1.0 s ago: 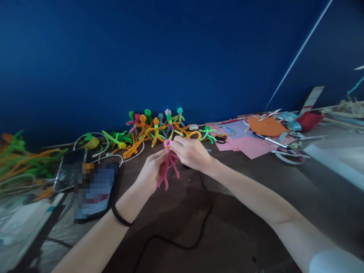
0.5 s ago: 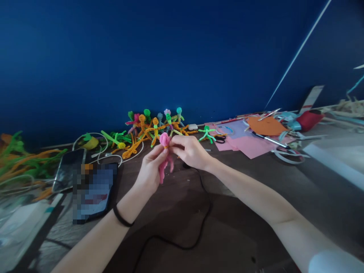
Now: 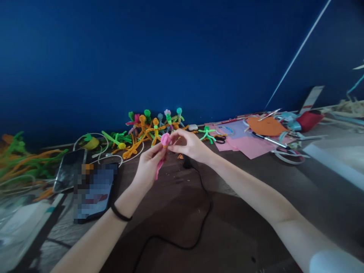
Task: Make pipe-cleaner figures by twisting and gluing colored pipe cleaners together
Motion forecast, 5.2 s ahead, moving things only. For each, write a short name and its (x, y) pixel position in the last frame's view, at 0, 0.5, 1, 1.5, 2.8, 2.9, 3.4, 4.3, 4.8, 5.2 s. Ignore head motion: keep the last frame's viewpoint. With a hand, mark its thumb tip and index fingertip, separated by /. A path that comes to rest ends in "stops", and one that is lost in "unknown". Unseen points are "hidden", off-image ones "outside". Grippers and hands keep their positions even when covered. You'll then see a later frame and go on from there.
pink pipe-cleaner figure: (162, 154) (166, 147) (167, 147) (162, 160) (162, 158) (162, 158) (164, 158) (166, 156) (166, 158) (159, 161)
orange pipe cleaner: (180, 129) (179, 124) (174, 120) (177, 116) (178, 121) (181, 133) (187, 145) (197, 152) (196, 153) (200, 146)
left hand: (168, 150)/(169, 143) (168, 151)/(168, 147) (169, 152)/(168, 149) (167, 151)/(166, 151) (169, 151)/(166, 154) (170, 153)/(167, 155) (172, 156)/(167, 159) (170, 156)/(165, 159) (170, 159)/(163, 161) (169, 156)/(167, 151)
right hand: (168, 149)/(170, 143) (169, 144)/(172, 143) (166, 150)/(171, 145) (172, 149)/(167, 147) (170, 144)/(171, 143) (170, 147)/(171, 147) (171, 153)/(169, 152) (169, 159)/(168, 155) (169, 158)/(171, 158) (168, 147)/(172, 146)

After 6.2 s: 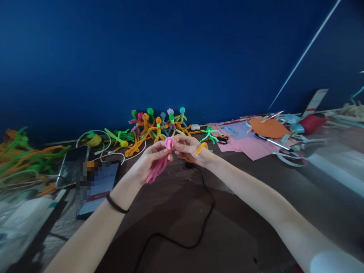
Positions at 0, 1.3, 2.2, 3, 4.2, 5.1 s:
pink pipe-cleaner figure: (162, 160) (165, 147) (166, 146) (160, 158) (158, 166) (163, 156)
left hand: (171, 150)/(171, 146) (170, 146)/(168, 147) (172, 147)/(171, 145) (167, 143)/(168, 146) (172, 150)/(165, 152) (169, 150)/(167, 150)

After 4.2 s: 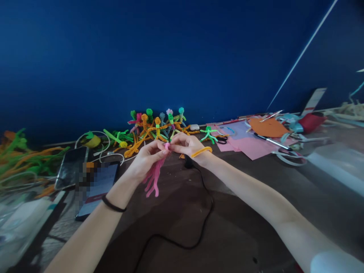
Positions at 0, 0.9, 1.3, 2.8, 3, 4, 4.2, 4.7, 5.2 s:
pink pipe-cleaner figure: (157, 167) (162, 156) (167, 147) (163, 163) (162, 164) (164, 163) (164, 164) (163, 165) (159, 165)
orange pipe cleaner: (201, 151) (197, 150) (198, 149) (183, 154) stops
left hand: (170, 151)/(164, 153) (168, 150)/(166, 151) (166, 153)/(168, 156) (167, 148)/(167, 152) (168, 149)/(167, 153) (166, 152)/(167, 146) (167, 150)/(166, 147) (167, 149)/(169, 145) (167, 149)/(170, 146)

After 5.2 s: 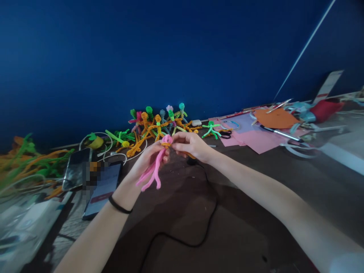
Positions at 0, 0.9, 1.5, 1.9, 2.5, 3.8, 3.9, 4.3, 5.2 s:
pink pipe-cleaner figure: (158, 164) (158, 166) (163, 166) (166, 163) (167, 167) (166, 167) (166, 167) (167, 168) (170, 164)
orange pipe cleaner: (181, 152) (178, 152) (183, 156) (186, 155) (177, 154) (173, 151) (173, 151) (171, 153) (172, 144)
left hand: (165, 147)/(167, 143) (166, 148)/(167, 144) (168, 148)/(168, 146) (166, 146)/(165, 142) (170, 151)/(170, 149) (169, 148)/(168, 152) (169, 148)/(168, 151) (170, 149)/(168, 153) (165, 146)/(164, 150)

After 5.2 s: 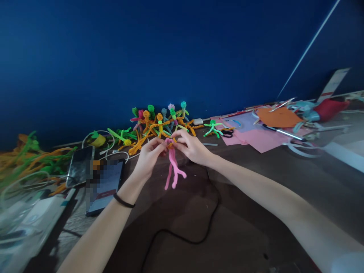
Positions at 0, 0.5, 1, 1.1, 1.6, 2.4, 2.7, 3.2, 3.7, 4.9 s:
pink pipe-cleaner figure: (172, 162) (171, 162) (163, 161) (163, 161) (165, 164) (167, 160) (168, 161) (169, 161) (164, 158) (163, 165)
orange pipe cleaner: (175, 142) (176, 143) (173, 146) (173, 147) (173, 148) (173, 150) (172, 151) (171, 151) (160, 135) (162, 135)
black hot glue gun: (193, 159) (193, 159) (193, 159) (193, 159) (193, 159) (193, 159) (193, 159) (193, 159) (193, 159) (176, 148)
left hand: (167, 144)/(167, 148) (171, 146)/(169, 144) (170, 147)/(166, 147) (170, 147)/(167, 147) (171, 151)/(168, 147) (171, 149)/(169, 148) (171, 149)/(168, 151) (170, 149)/(168, 150) (155, 148)/(152, 147) (157, 154)/(158, 151)
right hand: (173, 145)/(171, 141) (174, 145)/(173, 145) (173, 148)/(172, 146) (173, 149)/(172, 147) (172, 149)/(172, 144) (170, 151)/(173, 150) (170, 152)/(171, 151) (172, 151)/(170, 150) (185, 139)/(190, 141) (179, 155)/(179, 159)

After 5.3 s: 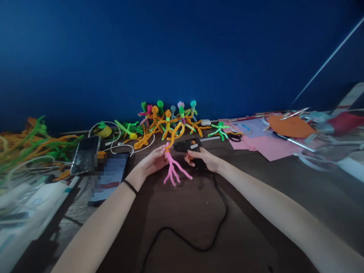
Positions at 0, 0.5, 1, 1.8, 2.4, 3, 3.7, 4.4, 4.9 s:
pink pipe-cleaner figure: (172, 163) (173, 163) (173, 163) (173, 164) (171, 162) (172, 161) (172, 163) (173, 166) (175, 170)
orange pipe cleaner: (176, 133) (177, 132) (176, 132) (176, 133) (172, 131) (173, 129) (179, 135) (185, 146) (179, 148)
black hot glue gun: (189, 146) (190, 146) (190, 146) (191, 146) (196, 141) (197, 143) (191, 149) hidden hidden
left hand: (169, 151)/(169, 147) (169, 151)/(169, 149) (170, 151)/(169, 151) (169, 151)/(170, 150) (167, 149)/(170, 146) (167, 148)/(169, 145) (169, 149)/(171, 147) (173, 152)/(172, 152) (174, 154)/(177, 152)
right hand: (188, 152)/(190, 159) (187, 152)/(191, 159) (186, 152)/(193, 160) (187, 151)/(194, 160) (192, 143)/(189, 151) (196, 139)/(203, 151) (197, 140)/(196, 142) (182, 153)/(184, 156) (180, 153)/(180, 153)

